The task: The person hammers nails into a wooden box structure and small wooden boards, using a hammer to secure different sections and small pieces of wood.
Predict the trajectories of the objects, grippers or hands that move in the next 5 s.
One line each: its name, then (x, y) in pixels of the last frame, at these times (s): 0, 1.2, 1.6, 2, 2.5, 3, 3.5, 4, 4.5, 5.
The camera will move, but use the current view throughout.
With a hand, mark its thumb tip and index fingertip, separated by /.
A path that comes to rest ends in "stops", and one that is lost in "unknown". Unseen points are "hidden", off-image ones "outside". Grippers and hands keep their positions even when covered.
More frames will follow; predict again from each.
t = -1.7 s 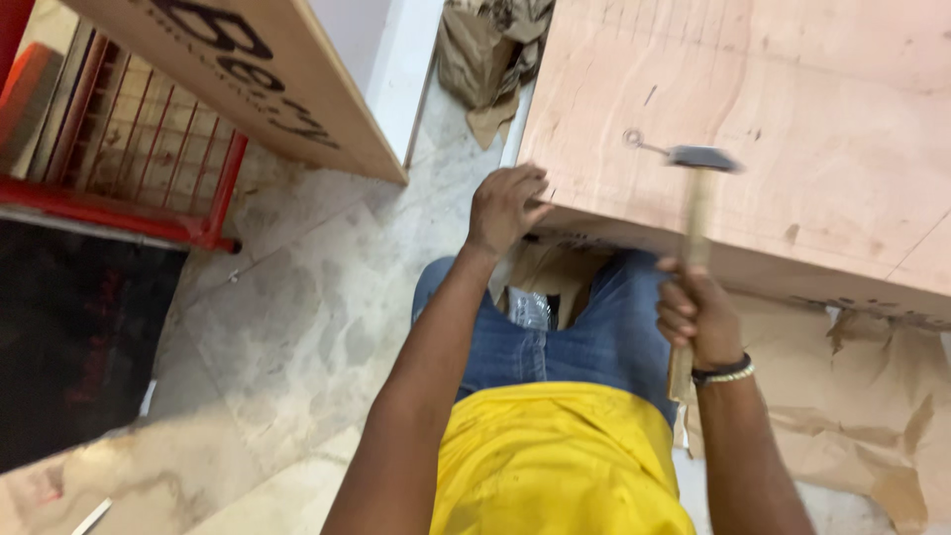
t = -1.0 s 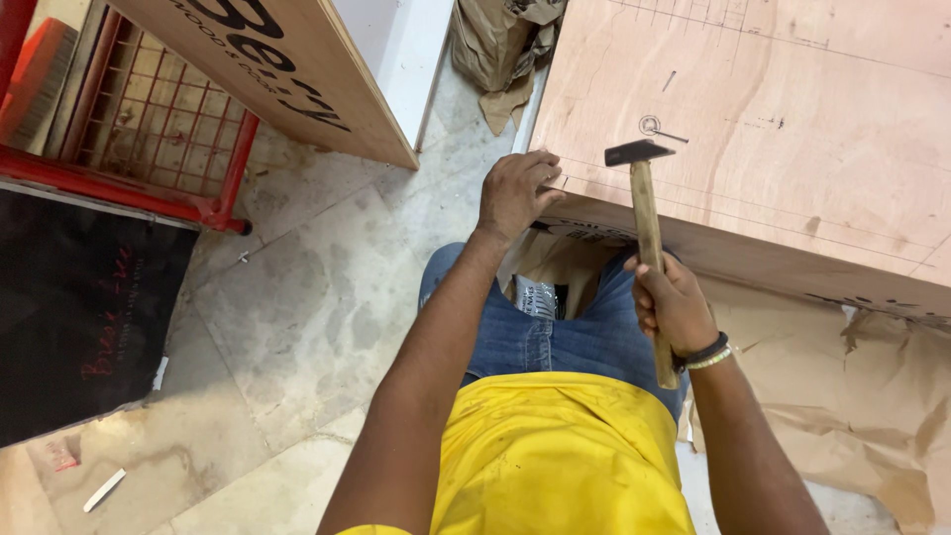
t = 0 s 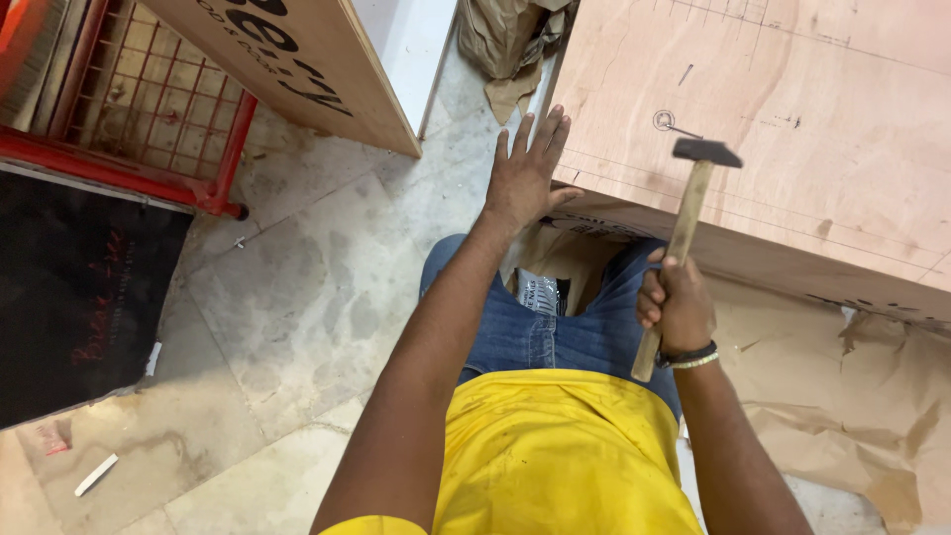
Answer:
wooden-handled hammer: (685, 230) (653, 244) (690, 229) (757, 242) (722, 240) (678, 257) (657, 242) (654, 245) (654, 255) (756, 230)
left hand: (582, 199)/(563, 116) (575, 198)/(565, 117) (563, 192)/(560, 118) (570, 198)/(570, 124) (562, 193)/(557, 121) (564, 194)/(558, 120) (568, 194)/(563, 124) (577, 201)/(563, 129) stops
right hand: (676, 258)/(656, 259) (643, 278)/(633, 281) (712, 248)/(664, 268) (765, 264)/(719, 279) (725, 263)/(684, 282) (672, 281)/(656, 295) (653, 283)/(659, 278) (652, 283)/(643, 277) (648, 285)/(633, 283) (773, 255)/(736, 278)

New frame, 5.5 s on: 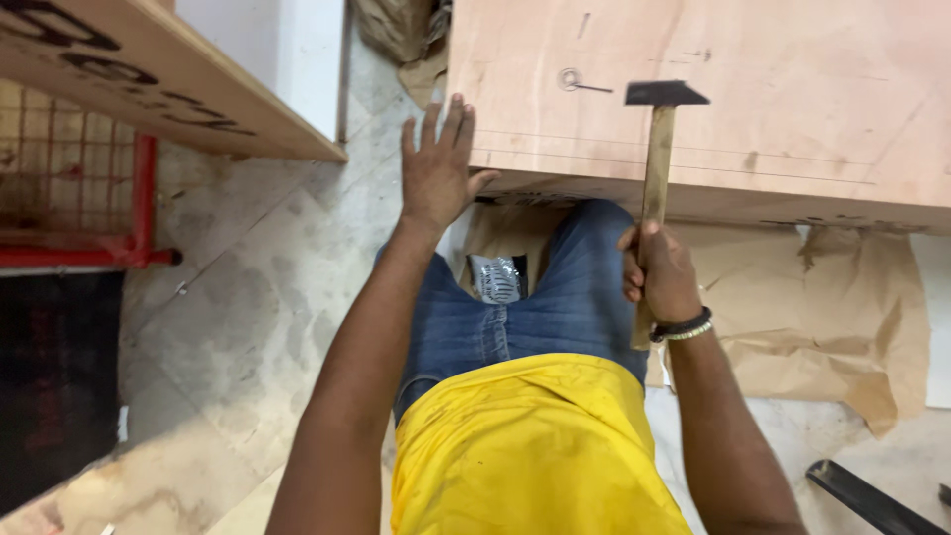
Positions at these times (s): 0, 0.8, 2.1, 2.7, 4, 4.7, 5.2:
wooden-handled hammer: (655, 186) (781, 135) (786, 164) (614, 185) (565, 194) (555, 213) (581, 194)
left hand: (496, 175)/(466, 106) (504, 184)/(465, 116) (514, 175)/(467, 105) (490, 179)/(466, 101) (480, 171)/(456, 98) (453, 168)/(452, 107) (455, 114)/(431, 113)
right hand: (658, 220)/(626, 249) (715, 164)/(717, 155) (730, 176)/(763, 154) (633, 217)/(631, 207) (583, 229)/(588, 213) (578, 225)/(588, 211) (583, 230)/(596, 222)

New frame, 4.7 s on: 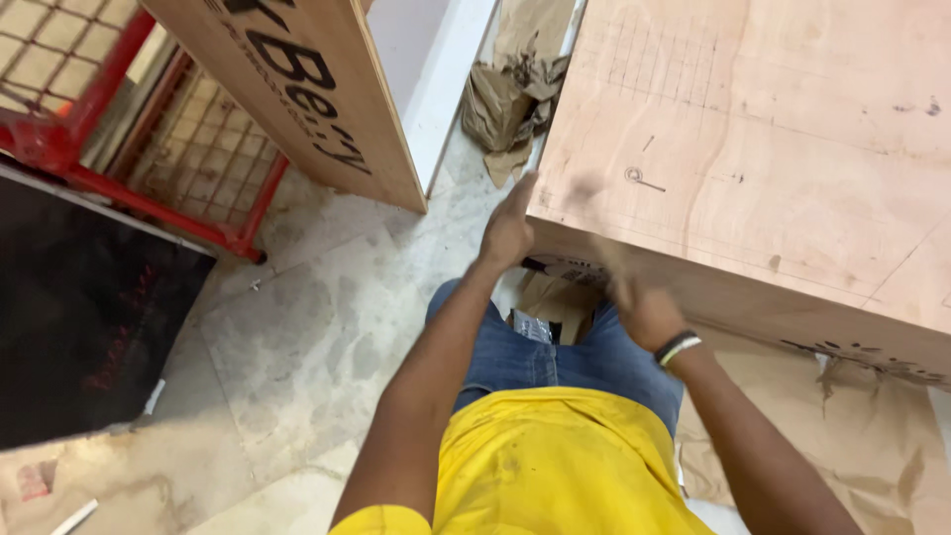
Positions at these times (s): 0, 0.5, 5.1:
left hand: (520, 225)/(532, 178) (530, 186)/(509, 184) (623, 224)/(621, 216)
right hand: (626, 267)/(635, 258) (623, 287)/(634, 285) unknown

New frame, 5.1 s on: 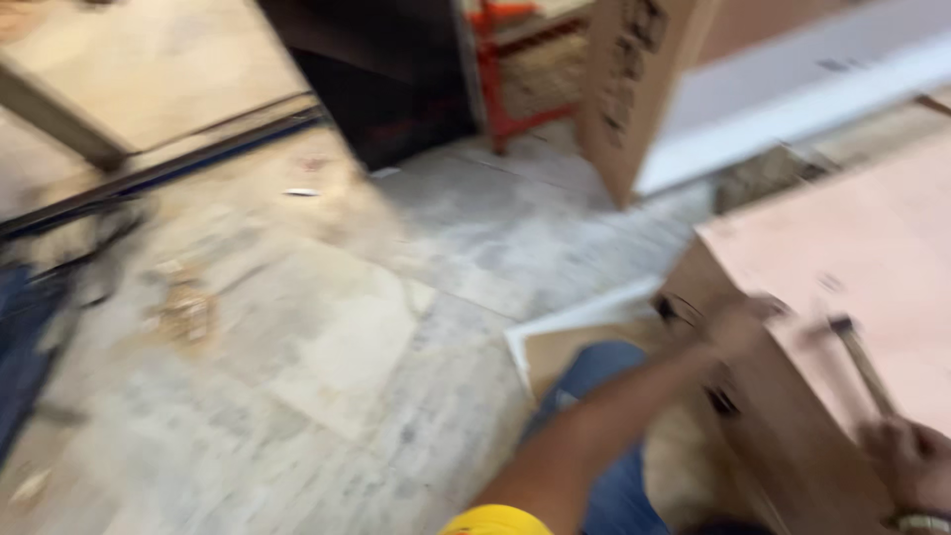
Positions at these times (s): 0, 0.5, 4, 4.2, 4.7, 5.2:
left hand: (779, 320)/(785, 316) (792, 335)/(791, 331) (764, 368)/(818, 308) (766, 369)/(820, 307) stops

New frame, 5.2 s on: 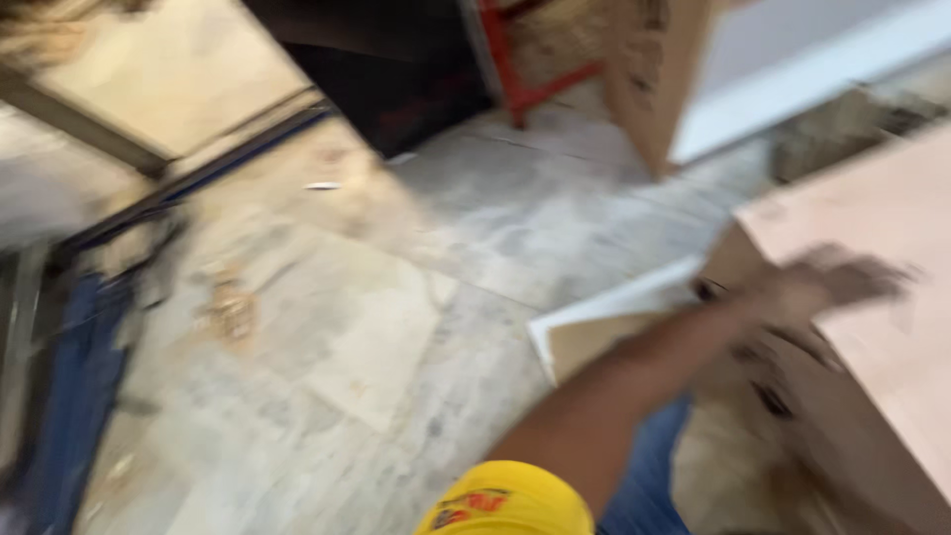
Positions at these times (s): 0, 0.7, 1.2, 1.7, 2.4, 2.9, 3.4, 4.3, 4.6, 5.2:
wooden-handled hammer: hidden outside outside outside outside outside outside outside outside (948, 462)
left hand: (822, 369)/(883, 293) (815, 358)/(892, 271) (821, 364)/(897, 273) stops

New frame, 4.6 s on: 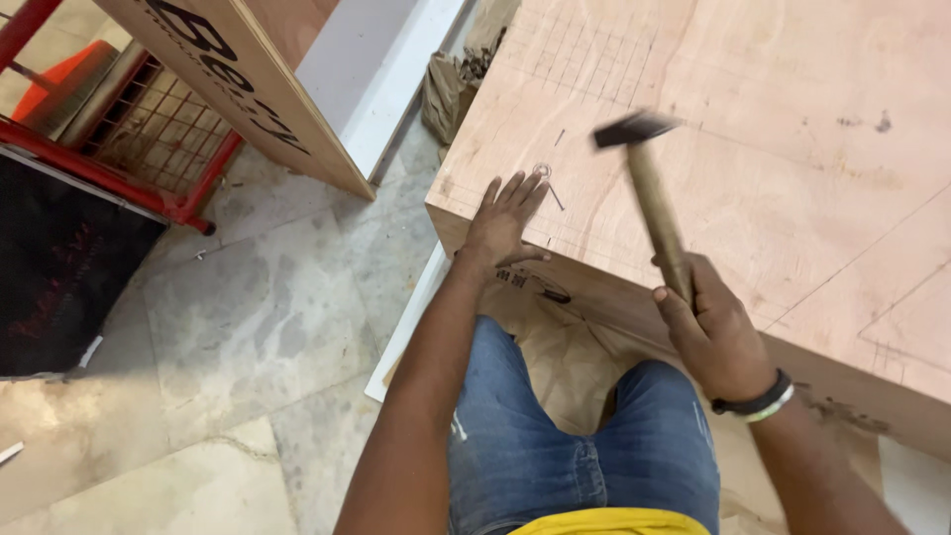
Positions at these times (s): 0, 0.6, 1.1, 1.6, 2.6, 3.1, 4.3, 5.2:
wooden-handled hammer: (657, 215) (637, 281) (722, 204) (689, 239) (606, 273) (648, 237) (715, 213) (713, 229)
small plastic packet of nails: hidden hidden hidden hidden hidden hidden (492, 341) (516, 383)
left hand: (549, 265)/(543, 181) (547, 257)/(545, 178) (543, 259)/(541, 174) (546, 259)/(539, 171) (541, 262)/(538, 168) (542, 263)/(537, 168) (472, 343)/(470, 340) (503, 372)/(503, 374)
right hand: (656, 302)/(654, 284) (637, 329)/(629, 304) (666, 303)/(668, 279) (642, 316)/(642, 292) (624, 327)/(633, 323) (637, 307)/(642, 300) (734, 271)/(742, 283) (738, 273)/(744, 256)

